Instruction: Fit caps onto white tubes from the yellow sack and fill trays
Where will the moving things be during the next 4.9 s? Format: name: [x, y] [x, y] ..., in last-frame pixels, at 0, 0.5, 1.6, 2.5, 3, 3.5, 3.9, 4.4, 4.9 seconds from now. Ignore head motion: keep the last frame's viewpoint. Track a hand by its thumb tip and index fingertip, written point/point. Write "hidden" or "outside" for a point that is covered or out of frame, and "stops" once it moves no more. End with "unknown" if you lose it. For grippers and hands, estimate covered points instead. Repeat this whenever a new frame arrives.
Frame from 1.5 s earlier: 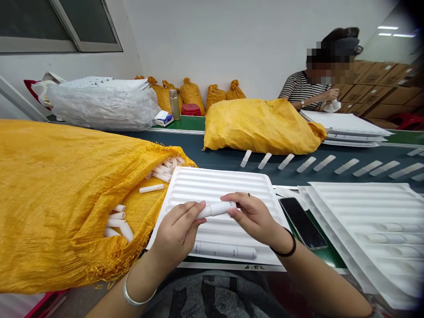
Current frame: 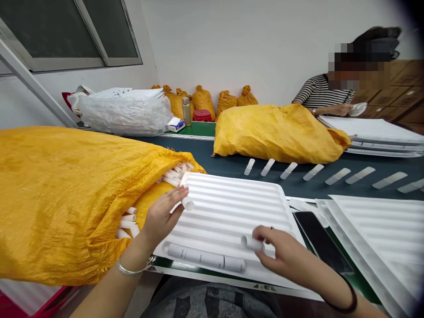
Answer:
white plastic tube: [186, 202] [207, 226] [210, 234] [212, 241] [248, 165] [244, 173] stops
white printed cap: [252, 243] [234, 226] [238, 233] [230, 240] [253, 160] [246, 165] stops
left hand: [181, 205]/[189, 192] [199, 220]/[193, 200] [208, 237]/[213, 222] [211, 238]/[222, 225] [192, 233]/[184, 197] [147, 220]/[136, 207] [156, 216]/[155, 200] [138, 234]/[146, 220] [145, 217]/[150, 210]
right hand: [260, 252]/[253, 245] [237, 232]/[230, 216] [243, 235]/[234, 219] [230, 237]/[224, 225] [247, 169]/[250, 168] [246, 190]/[250, 182] [249, 273]/[234, 259] [250, 268]/[239, 265] [245, 268]/[235, 263]

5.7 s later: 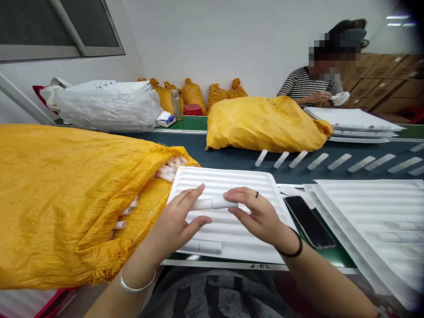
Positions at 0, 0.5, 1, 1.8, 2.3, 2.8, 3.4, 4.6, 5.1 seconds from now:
white plastic tube: [201, 204] [196, 213] [245, 162] [266, 165] stops
white printed cap: [225, 202] [212, 206] [248, 154] [271, 158] stops
white plastic tube: [119, 225] [119, 225] [117, 225] [174, 200] [188, 210] [192, 212] [192, 211] [241, 163] [241, 163]
white printed cap: [211, 247] [211, 247] [211, 247] [219, 225] [216, 199] [216, 205] [210, 208] [246, 156] [246, 156]
white plastic tube: hidden hidden hidden hidden hidden hidden hidden [154, 200] [180, 209]
white printed cap: [191, 246] [191, 246] [191, 246] [191, 246] [191, 246] [191, 246] [191, 246] [191, 245] [202, 206]
left hand: [208, 217]/[208, 190] [203, 220]/[203, 205] [117, 222]/[120, 218] [171, 199]/[171, 190] [193, 217]/[195, 205] [197, 219]/[202, 207] [196, 221]/[204, 203] [157, 204]/[158, 197] [184, 217]/[192, 200]
right hand: [232, 210]/[224, 199] [219, 208]/[212, 202] [244, 165]/[247, 164] [223, 234]/[218, 223] [228, 203]/[214, 194] [224, 208]/[215, 198] [217, 209]/[211, 206] [198, 257]/[196, 246] [211, 210]/[205, 199]

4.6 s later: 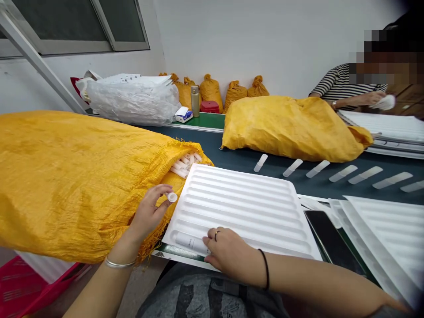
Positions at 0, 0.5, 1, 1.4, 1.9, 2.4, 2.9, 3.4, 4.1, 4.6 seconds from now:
white plastic tube: [170, 196] [199, 212] [197, 214] [195, 221] [248, 165] [254, 168] stops
white printed cap: [200, 246] [219, 211] [223, 214] [218, 221] [253, 157] [260, 159] stops
white plastic tube: hidden hidden hidden hidden [145, 188] [148, 189] [166, 194] [200, 213] [210, 213] [240, 162]
white printed cap: [182, 238] [182, 238] [182, 238] [182, 238] [182, 238] [182, 238] [181, 242] [219, 214] [234, 216] [247, 160]
left hand: [170, 199]/[172, 192] [196, 217]/[206, 201] [196, 217]/[201, 204] [202, 223]/[206, 213] [143, 199]/[135, 191] [143, 194]/[148, 189] [167, 198]/[170, 189] [203, 221]/[208, 202] [210, 221]/[214, 208] [203, 247]/[209, 211]
right hand: [205, 259]/[205, 247] [225, 215]/[220, 202] [231, 218]/[222, 205] [226, 224]/[214, 211] [248, 166]/[251, 165] [248, 175]/[251, 177] [192, 250]/[192, 243] [231, 216]/[218, 205] [239, 217]/[230, 204] [239, 167]/[239, 164]

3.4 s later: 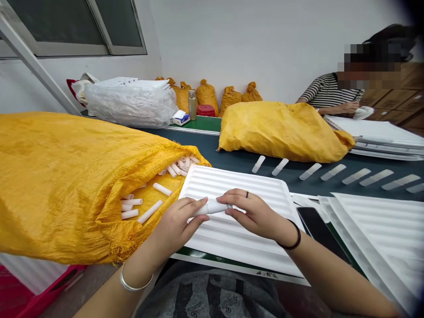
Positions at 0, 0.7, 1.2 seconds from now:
white plastic tube: [200, 209] [209, 209] [237, 162]
white printed cap: [219, 205] [233, 206] [243, 161]
left hand: [203, 216]/[208, 198] [210, 216]/[213, 204] [202, 244]/[208, 208]
right hand: [229, 210]/[218, 200] [236, 211]/[228, 199] [235, 167]/[235, 164]

